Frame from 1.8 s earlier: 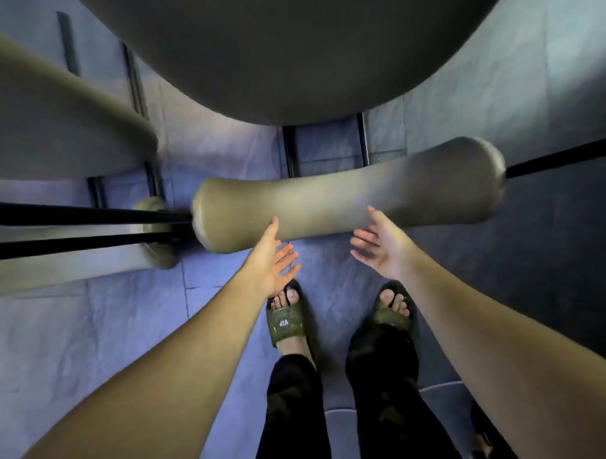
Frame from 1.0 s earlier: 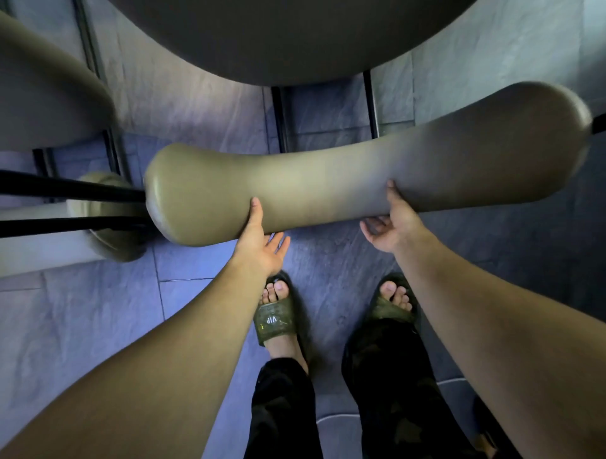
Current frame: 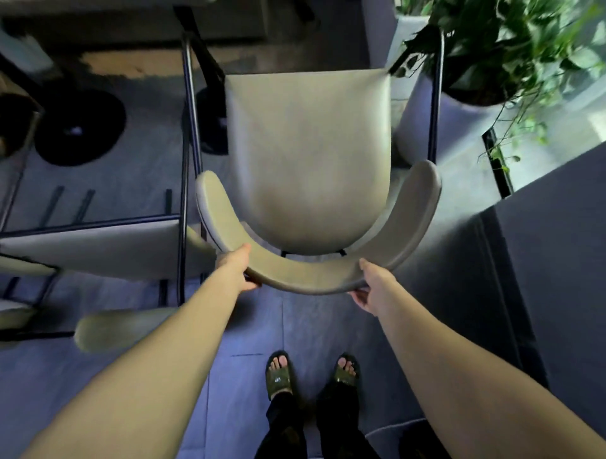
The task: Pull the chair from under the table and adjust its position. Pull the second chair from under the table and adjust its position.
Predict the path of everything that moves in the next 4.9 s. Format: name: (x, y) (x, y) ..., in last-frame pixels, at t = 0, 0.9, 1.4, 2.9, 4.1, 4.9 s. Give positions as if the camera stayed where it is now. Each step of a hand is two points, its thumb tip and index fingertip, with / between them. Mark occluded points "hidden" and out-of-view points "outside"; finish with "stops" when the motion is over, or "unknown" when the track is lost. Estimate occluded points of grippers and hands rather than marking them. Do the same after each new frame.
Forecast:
beige padded chair with black metal frame: (311, 166) (308, 148) (308, 147) (352, 156) stops
beige padded chair with black metal frame: (109, 254) (109, 254) (109, 254) (109, 254) (170, 281) (103, 242)
left hand: (253, 241)/(246, 251) (249, 146)/(242, 159) (248, 145)/(240, 157) (77, 359)/(85, 363) (135, 336)/(139, 341) (47, 340)/(58, 346)
right hand: (353, 260)/(357, 271) (356, 169)/(353, 174) (357, 165)/(354, 168) (154, 343)/(148, 350) (194, 327)/(197, 333) (145, 329)/(155, 336)

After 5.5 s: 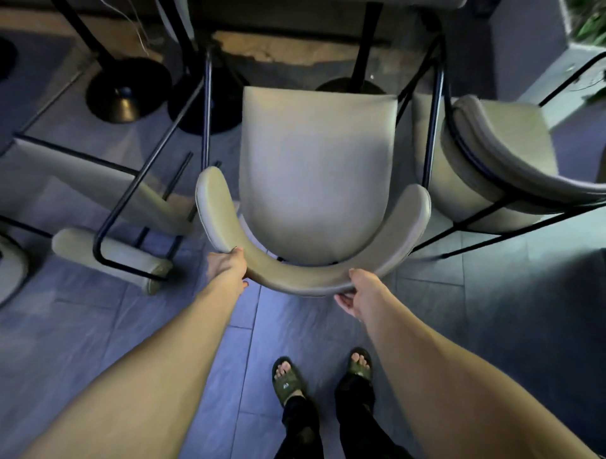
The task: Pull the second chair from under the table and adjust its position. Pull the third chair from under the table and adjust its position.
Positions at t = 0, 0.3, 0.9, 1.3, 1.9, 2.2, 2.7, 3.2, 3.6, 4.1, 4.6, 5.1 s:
beige padded chair with black metal frame: (317, 175) (315, 177) (317, 165) (319, 163) (325, 167) stops
beige padded chair with black metal frame: (104, 194) (104, 194) (104, 194) (104, 194) (104, 194) (104, 194) (104, 194) (104, 194) (150, 224) (161, 226) (108, 210) (45, 121)
left hand: (240, 242)/(227, 251) (243, 200)/(230, 206) (255, 154)/(245, 167) (207, 158)/(208, 169) outside outside outside (64, 268)/(67, 271) (100, 263)/(101, 269) (115, 262)/(119, 268) (66, 259)/(63, 268) outside/(10, 219)
right hand: (345, 269)/(346, 275) (348, 228)/(348, 237) (349, 188)/(349, 196) (321, 167)/(319, 196) (102, 173)/(95, 188) (33, 205)/(21, 219) (46, 245)/(34, 254) (112, 275)/(102, 282) (138, 277)/(130, 286) (143, 274)/(142, 281) (105, 271)/(107, 286) (55, 221)/(66, 233)

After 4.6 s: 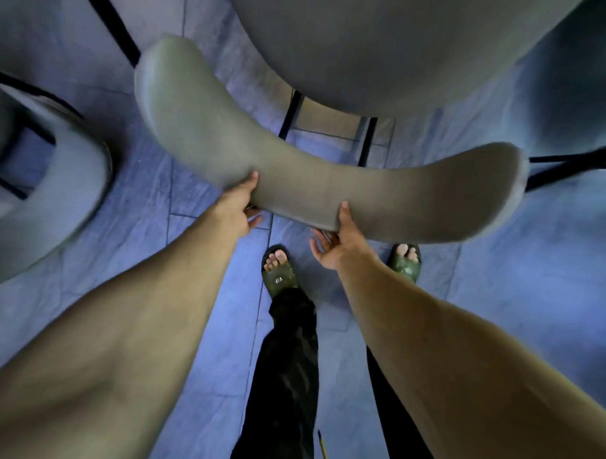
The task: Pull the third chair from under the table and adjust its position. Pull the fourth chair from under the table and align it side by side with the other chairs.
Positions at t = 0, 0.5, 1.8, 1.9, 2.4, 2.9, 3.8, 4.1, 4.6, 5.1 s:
beige padded chair with black metal frame: (568, 159) (568, 159) (568, 159) (568, 159) (568, 159) (568, 159) (568, 159) (568, 159) outside outside
beige padded chair with black metal frame: (379, 57) outside outside outside outside outside outside outside stops
left hand: (260, 168)/(260, 187) (303, 14)/(277, 72) unknown
right hand: (343, 197)/(324, 218) (514, 95)/(474, 137) unknown

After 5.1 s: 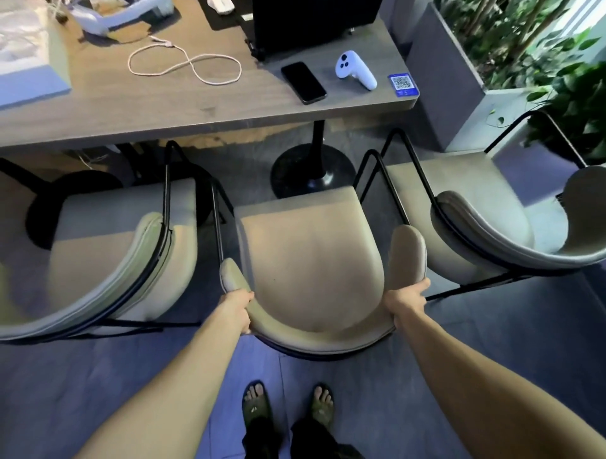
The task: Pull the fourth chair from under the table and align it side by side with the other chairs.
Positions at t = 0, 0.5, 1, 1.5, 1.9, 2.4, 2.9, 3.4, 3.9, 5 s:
beige padded chair with black metal frame: (311, 263) (286, 243) (276, 237) (263, 240) (250, 236) (252, 240) (257, 242) (264, 245) (268, 246) (276, 244)
beige padded chair with black metal frame: (109, 256) (109, 256) (109, 256) (109, 256) (101, 253) (109, 258) (111, 272) (111, 272) (111, 272) (129, 249)
left hand: (257, 291)/(244, 299) (221, 260)/(217, 268) (205, 247)/(201, 252) (186, 245)/(188, 264) (137, 255)/(122, 245) (128, 284)/(132, 266) (129, 311)/(137, 290) (130, 309)/(138, 288) (129, 307)/(133, 290) (185, 259)/(182, 258)
right hand: (388, 295)/(426, 280) (344, 265)/(384, 250) (333, 265)/(373, 251) (318, 266)/(346, 241) (174, 263)/(203, 262) (168, 269)/(197, 253) (168, 270)/(196, 253) (175, 271)/(200, 258) (173, 274)/(198, 258) (321, 237)/(318, 250)

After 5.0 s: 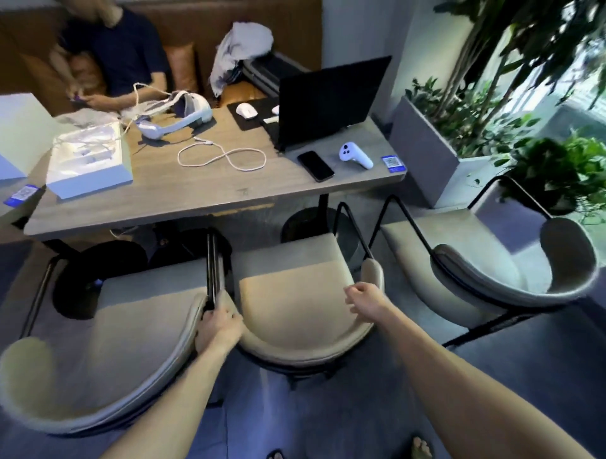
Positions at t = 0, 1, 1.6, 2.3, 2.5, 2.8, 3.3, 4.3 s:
beige padded chair with black metal frame: (464, 260) (513, 245) (492, 251) (453, 257) (451, 257) (451, 258) (447, 258) (442, 256)
left hand: (234, 313)/(229, 313) (501, 261)/(469, 274) (473, 281)/(458, 284) (428, 290)/(421, 291) (431, 280)/(417, 289) (402, 273)/(394, 282) (382, 289)/(366, 267) (382, 286)/(366, 265)
right hand: (345, 288)/(343, 298) (577, 270)/(582, 272) (567, 280)/(571, 279) (524, 286)/(526, 284) (521, 286)/(526, 283) (480, 277)/(482, 278) (412, 282)/(409, 270) (408, 283)/(406, 272)

